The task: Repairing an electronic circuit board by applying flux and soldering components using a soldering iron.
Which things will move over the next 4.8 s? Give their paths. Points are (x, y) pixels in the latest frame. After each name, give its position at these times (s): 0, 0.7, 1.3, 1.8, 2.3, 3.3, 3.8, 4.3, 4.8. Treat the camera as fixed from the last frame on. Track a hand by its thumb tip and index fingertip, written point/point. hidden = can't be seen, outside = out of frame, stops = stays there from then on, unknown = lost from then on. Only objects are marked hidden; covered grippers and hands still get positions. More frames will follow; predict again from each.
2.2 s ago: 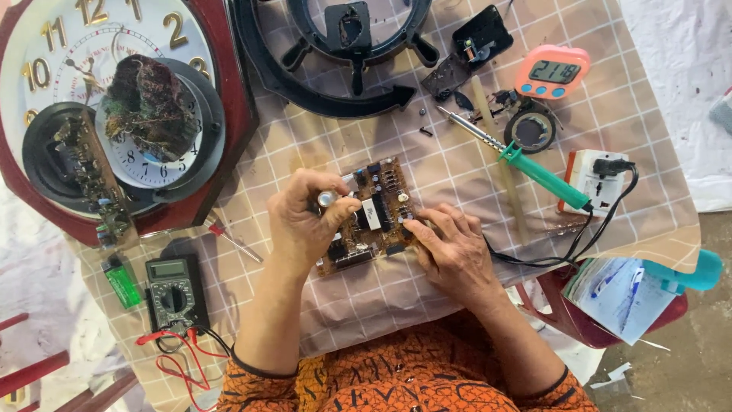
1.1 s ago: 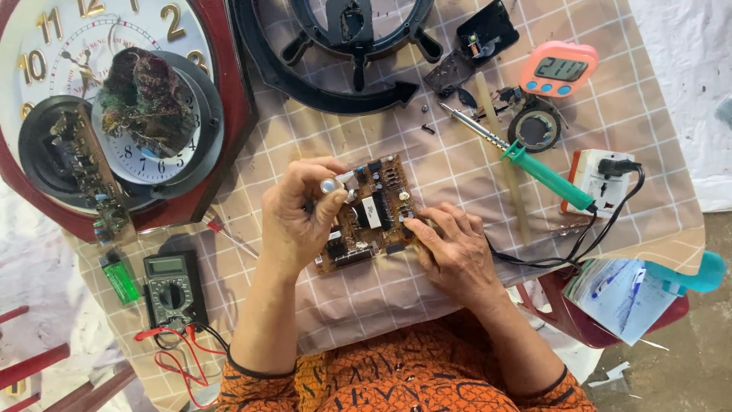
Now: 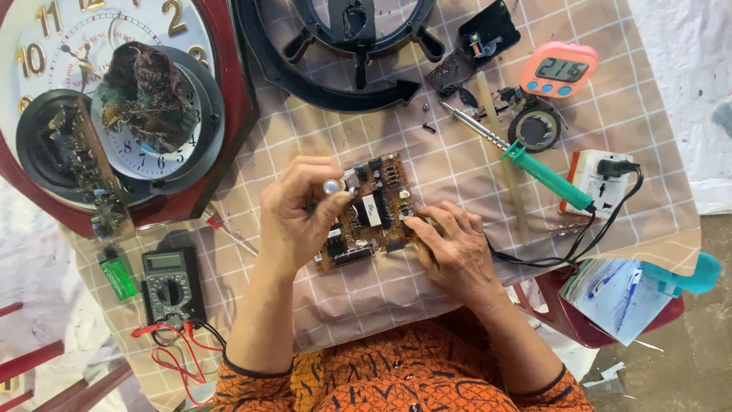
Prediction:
clear and yellow tester screwdriver: (336, 190) (338, 185) (328, 187) (329, 187) (267, 241) (287, 225) (290, 219) stops
left hand: (349, 191)/(343, 174) (356, 190)/(335, 176) (350, 190)/(325, 176) (347, 192)/(318, 183) (230, 243)/(243, 221) (304, 264)/(299, 253) (306, 263)/(300, 253) (301, 269)/(293, 257) (308, 263)/(298, 249)

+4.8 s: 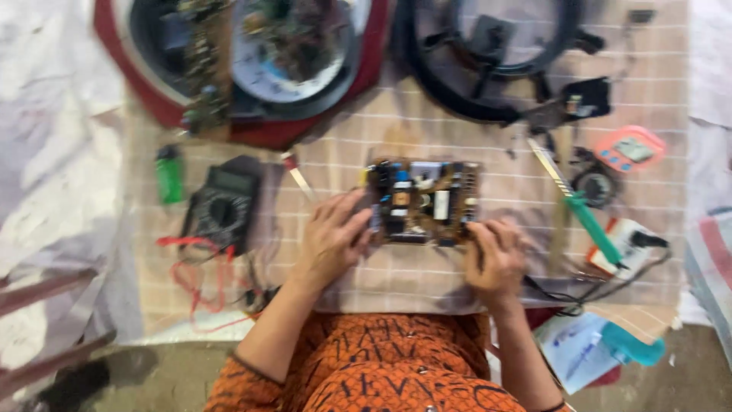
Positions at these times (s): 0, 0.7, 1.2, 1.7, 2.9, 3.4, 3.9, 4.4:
green-handled soldering iron: (576, 204) (598, 190) (588, 192) (573, 203) (568, 209) stops
left hand: (373, 228)/(370, 213) (367, 228)/(367, 209) (381, 242)/(369, 204) (388, 241)/(373, 205) stops
right hand: (471, 242)/(469, 225) (593, 214)/(583, 200) (621, 205)/(603, 199) (616, 212)/(597, 199) (588, 200)/(581, 206) stops

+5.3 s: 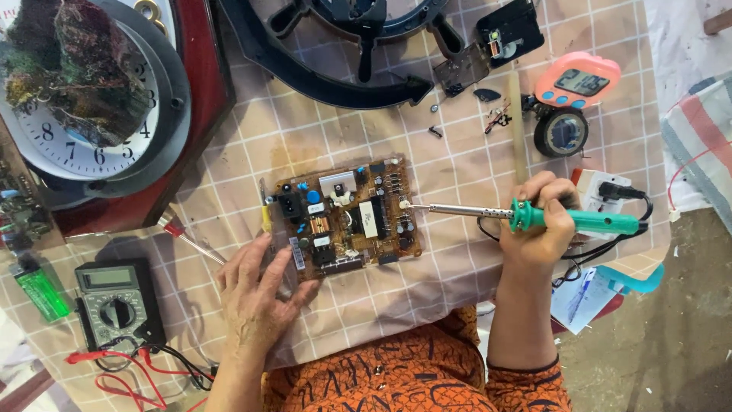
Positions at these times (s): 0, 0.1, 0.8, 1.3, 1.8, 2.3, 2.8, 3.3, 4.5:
green-handled soldering iron: (523, 215) (525, 218) (518, 216) (516, 215) (520, 213) (529, 210) (512, 206) (506, 206) (499, 210)
brown circuit board: (349, 217) (349, 217) (349, 217) (349, 215) (350, 218) (339, 204) stops
left hand: (316, 282)/(288, 247) (310, 276)/(285, 247) (313, 281)/(260, 250) (317, 275)/(318, 188) (323, 276)/(318, 214) (314, 265)/(293, 197) (369, 348)/(403, 321) (396, 330)/(410, 308) (377, 299)/(403, 287)
right hand: (549, 201)/(542, 210) (547, 204)/(543, 212) (536, 203)/(534, 211) (541, 201)/(537, 211) (549, 200)/(544, 211) (550, 191)/(548, 204) (533, 190)/(525, 198) (526, 192)/(523, 200) (515, 199)/(517, 205)

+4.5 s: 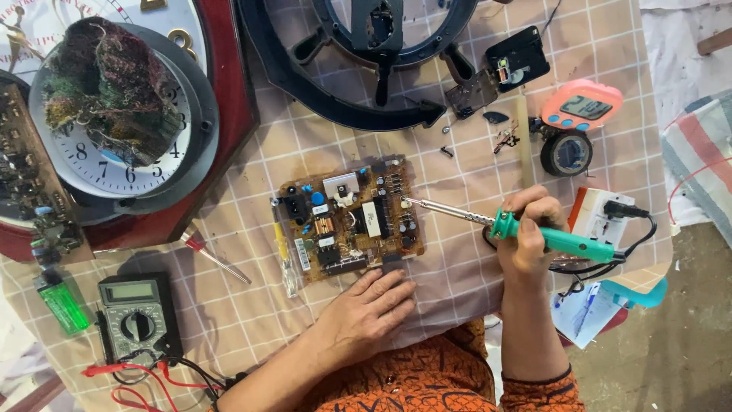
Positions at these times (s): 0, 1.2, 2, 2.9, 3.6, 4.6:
green-handled soldering iron: (509, 228) (510, 228) (526, 228) (521, 227) (522, 228) (529, 231)
left hand: (390, 313)/(415, 301) (325, 282)/(282, 243) stops
right hand: (525, 218)/(525, 223) (526, 217)/(526, 224) (545, 220)/(542, 222) (536, 214)/(535, 220) (538, 218)/(536, 222) (548, 220)/(544, 221)

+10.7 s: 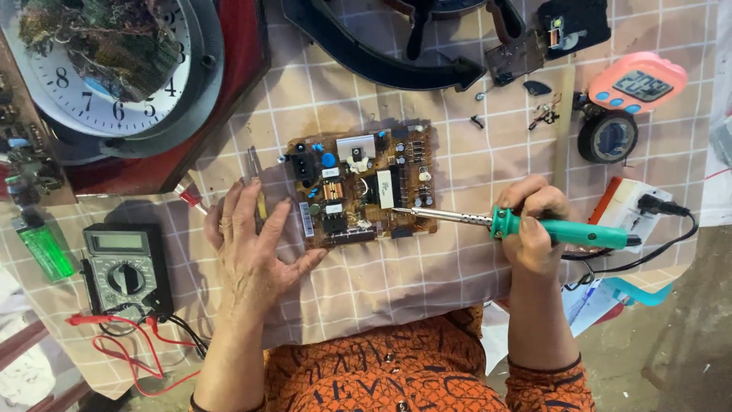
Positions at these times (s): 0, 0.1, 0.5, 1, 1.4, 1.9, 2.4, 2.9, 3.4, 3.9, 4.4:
green-handled soldering iron: (508, 224) (509, 224) (506, 225) (511, 229) (507, 227) (506, 225) (496, 238) (485, 237) (485, 237) (483, 237) (495, 268)
right hand: (525, 217)/(527, 221) (526, 217)/(528, 221) (523, 222)/(526, 224) (526, 222)/(528, 228) (523, 223)/(526, 229) (521, 222)/(527, 226) (508, 232)/(512, 235) (496, 233)/(501, 234) (495, 234)/(501, 234) (493, 233)/(502, 233) (509, 278)/(519, 270)

